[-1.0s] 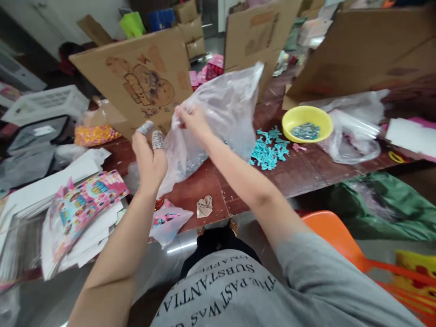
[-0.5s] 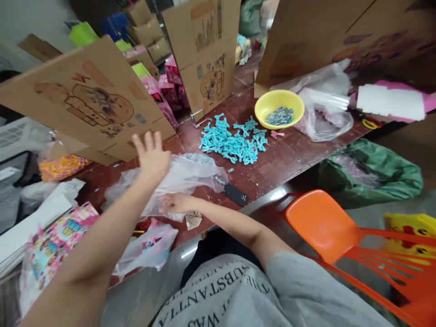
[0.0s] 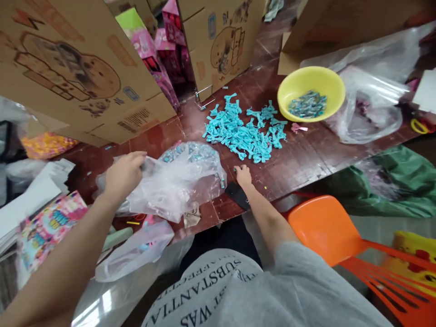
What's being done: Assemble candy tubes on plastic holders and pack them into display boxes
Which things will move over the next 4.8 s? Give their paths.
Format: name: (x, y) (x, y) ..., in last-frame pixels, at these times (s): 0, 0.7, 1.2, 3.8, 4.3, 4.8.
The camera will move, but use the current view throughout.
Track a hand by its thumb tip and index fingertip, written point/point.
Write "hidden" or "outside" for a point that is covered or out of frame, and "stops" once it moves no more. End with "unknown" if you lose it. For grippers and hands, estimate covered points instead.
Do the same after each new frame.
clear plastic bag of candy tubes: (174, 180) (179, 185) (196, 198) (200, 194) stops
left hand: (137, 166)/(145, 165) (138, 157)/(138, 155) (183, 169)/(179, 166) (179, 168)/(178, 166) (183, 172)/(184, 170) (181, 168)/(181, 168)
right hand: (231, 170)/(234, 166) (222, 133)/(222, 125) (227, 98)/(226, 90) (170, 104)/(172, 99) unknown

